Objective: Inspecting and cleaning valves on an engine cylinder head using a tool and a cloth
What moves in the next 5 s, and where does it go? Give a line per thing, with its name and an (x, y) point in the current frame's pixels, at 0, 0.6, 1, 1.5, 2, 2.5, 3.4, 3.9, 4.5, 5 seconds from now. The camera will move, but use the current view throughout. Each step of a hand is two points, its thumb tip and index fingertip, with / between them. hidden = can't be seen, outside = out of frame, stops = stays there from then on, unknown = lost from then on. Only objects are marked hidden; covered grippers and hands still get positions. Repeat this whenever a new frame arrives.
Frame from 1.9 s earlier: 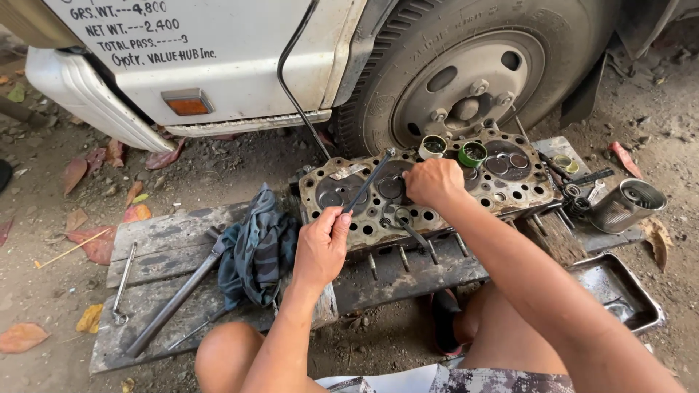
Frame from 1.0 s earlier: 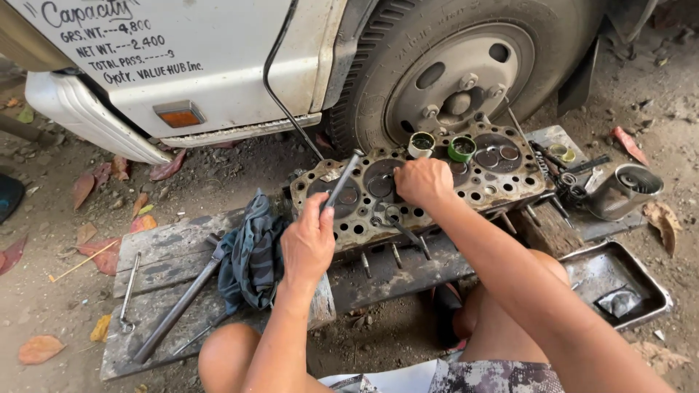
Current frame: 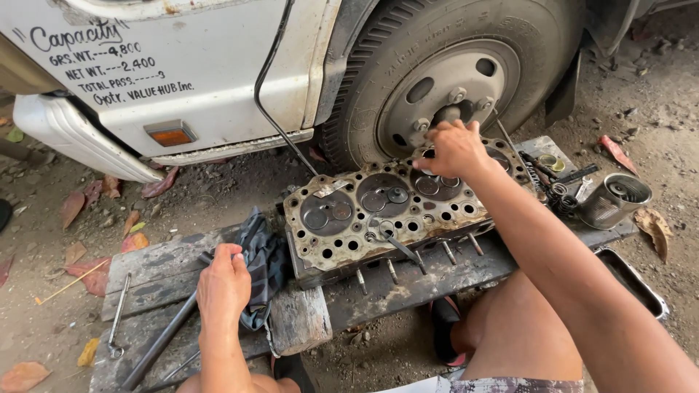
left hand: (236, 260)/(235, 252) (382, 211)/(380, 209) (406, 198)/(390, 206) (402, 198)/(391, 205) (407, 189)/(395, 203) (408, 193)/(394, 201) (402, 192)/(394, 195) (402, 195)/(392, 195) (392, 206)/(387, 204) (382, 220)/(381, 219)
right hand: (415, 166)/(433, 147) (435, 138)/(441, 144) (449, 130)/(450, 136) (448, 128)/(450, 134) (442, 136)/(445, 138) (429, 168)/(429, 167) (426, 177)/(424, 177) (424, 180)/(422, 180) (408, 198)/(409, 194) (407, 198)/(410, 188)

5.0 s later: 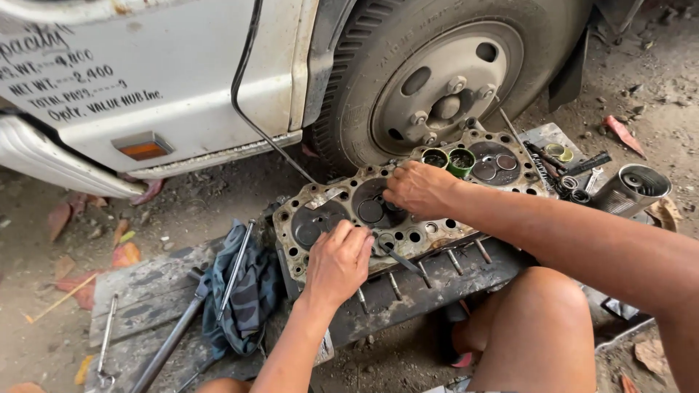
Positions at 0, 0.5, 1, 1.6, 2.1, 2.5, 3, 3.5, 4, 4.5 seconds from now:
left hand: (372, 236)/(371, 234) (366, 236)/(364, 233) (363, 238)/(362, 235) (362, 240)/(360, 237) (361, 239)/(360, 236) (357, 238)/(355, 237) (355, 236)/(353, 236) (358, 238)/(355, 238) (368, 244)/(364, 241) (363, 240)/(357, 239)
right hand: (400, 205)/(402, 194) (399, 208)/(407, 201) (395, 203)/(407, 203) (392, 200)/(404, 195) (399, 198)/(409, 198) (391, 190)/(413, 197) (394, 193)/(415, 195) (391, 195)/(409, 194) (388, 199)/(404, 192) (396, 197)/(400, 183)

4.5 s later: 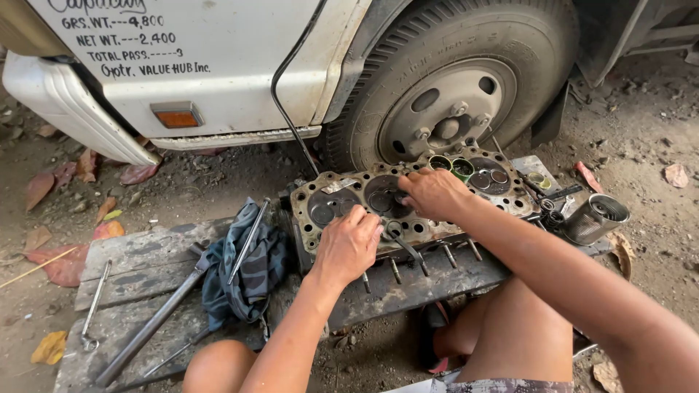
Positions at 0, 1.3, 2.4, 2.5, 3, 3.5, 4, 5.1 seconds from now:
right hand: (405, 198)/(410, 186) (399, 196)/(411, 192) (403, 198)/(414, 195) (402, 197)/(417, 196) (402, 200)/(408, 190) (406, 194)/(419, 198) (410, 200)/(408, 194) (400, 196)/(414, 198)

